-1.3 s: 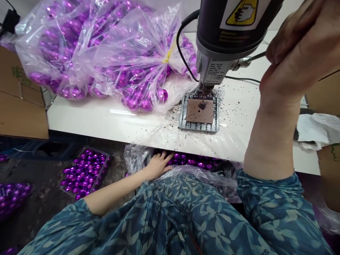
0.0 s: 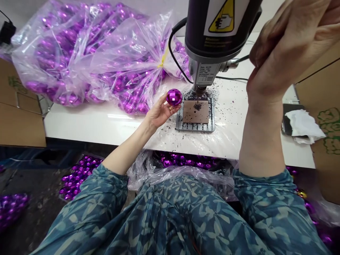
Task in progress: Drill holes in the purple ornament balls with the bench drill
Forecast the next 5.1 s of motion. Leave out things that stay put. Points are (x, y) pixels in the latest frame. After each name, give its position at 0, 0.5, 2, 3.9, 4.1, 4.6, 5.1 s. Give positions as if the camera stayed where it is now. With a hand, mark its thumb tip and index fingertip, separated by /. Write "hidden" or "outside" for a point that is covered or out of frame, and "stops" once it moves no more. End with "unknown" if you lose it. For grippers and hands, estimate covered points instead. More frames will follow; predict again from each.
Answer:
purple ornament ball: (174, 98) (190, 104) (197, 108) hidden hidden hidden hidden
metal drill feed lever: (243, 59) (243, 61) (241, 68) hidden (244, 56) (247, 51) (246, 52)
left hand: (169, 92)/(175, 94) (191, 107)/(187, 99) (199, 115)/(194, 104) (181, 157)/(189, 156) (170, 101)/(175, 99) (167, 77)/(167, 68) (166, 84)/(164, 68)
right hand: outside/(270, 8) outside/(281, 40) (288, 42)/(264, 79) unknown

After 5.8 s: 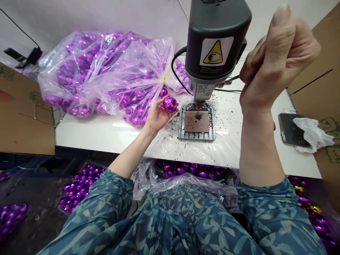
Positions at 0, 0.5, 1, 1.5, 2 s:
purple ornament ball: (170, 105) (184, 114) (192, 115) (195, 118) (196, 118)
left hand: (164, 98)/(172, 97) (184, 112)/(181, 108) (194, 119)/(190, 109) (198, 124)/(194, 113) (200, 124)/(194, 114)
right hand: (292, 5)/(259, 60) (282, 21)/(257, 52) (283, 34)/(257, 53) (286, 35)/(257, 55) (274, 45)/(249, 73)

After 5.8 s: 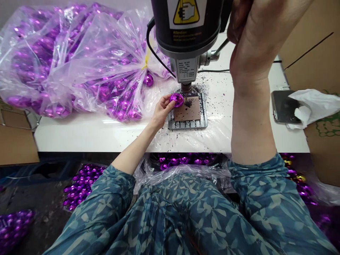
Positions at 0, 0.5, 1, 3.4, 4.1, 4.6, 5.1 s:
purple ornament ball: (177, 100) (187, 105) (187, 104) hidden hidden hidden hidden
purple ornament ball: (148, 80) (148, 80) (148, 80) (148, 80) (154, 78) (168, 98) (182, 102)
left hand: (176, 102)/(173, 96) (187, 110)/(182, 100) (190, 111)/(186, 100) unknown

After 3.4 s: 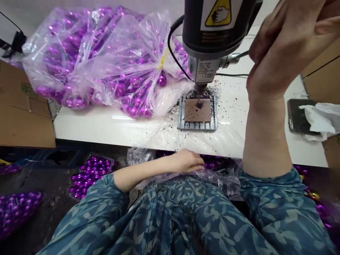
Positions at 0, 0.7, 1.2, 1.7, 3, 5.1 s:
purple ornament ball: (161, 80) (168, 78) (181, 99) (195, 104) (200, 107) hidden
metal drill feed lever: (242, 55) (246, 50) (245, 54) (247, 55) (244, 62) hidden

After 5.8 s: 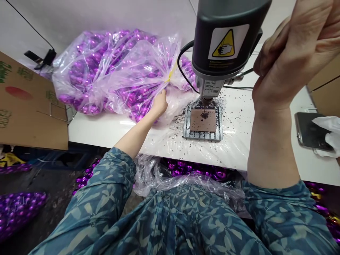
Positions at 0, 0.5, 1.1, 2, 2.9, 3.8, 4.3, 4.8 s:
purple ornament ball: hidden (160, 97) (189, 115) (202, 117) (203, 118) (202, 117) hidden hidden
metal drill feed lever: (247, 72) (249, 72) (248, 74) (252, 76) (244, 83) (246, 78) hidden hidden
left hand: (166, 99)/(168, 96) (164, 102)/(164, 94) (188, 112)/(189, 107) (205, 122)/(204, 110) (205, 123)/(204, 111) (204, 121)/(199, 108) (205, 183)/(210, 175) (174, 109)/(178, 108)
right hand: outside/(278, 36) outside/(281, 47) outside/(283, 40) (323, 3)/(265, 58) (283, 71)/(267, 96) (297, 22)/(279, 70) unknown

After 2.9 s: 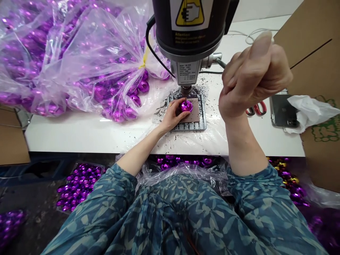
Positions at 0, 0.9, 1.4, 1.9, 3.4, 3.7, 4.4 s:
metal drill feed lever: (221, 63) (223, 57) hidden hidden hidden (224, 54) (222, 62)
left hand: (189, 112)/(187, 99) (187, 110)/(181, 97) (194, 171)/(198, 162) (154, 100)/(158, 99) (185, 112)/(178, 100) (189, 114)/(183, 101) (190, 114)/(183, 101)
right hand: (262, 41)/(246, 77) outside/(257, 43) unknown

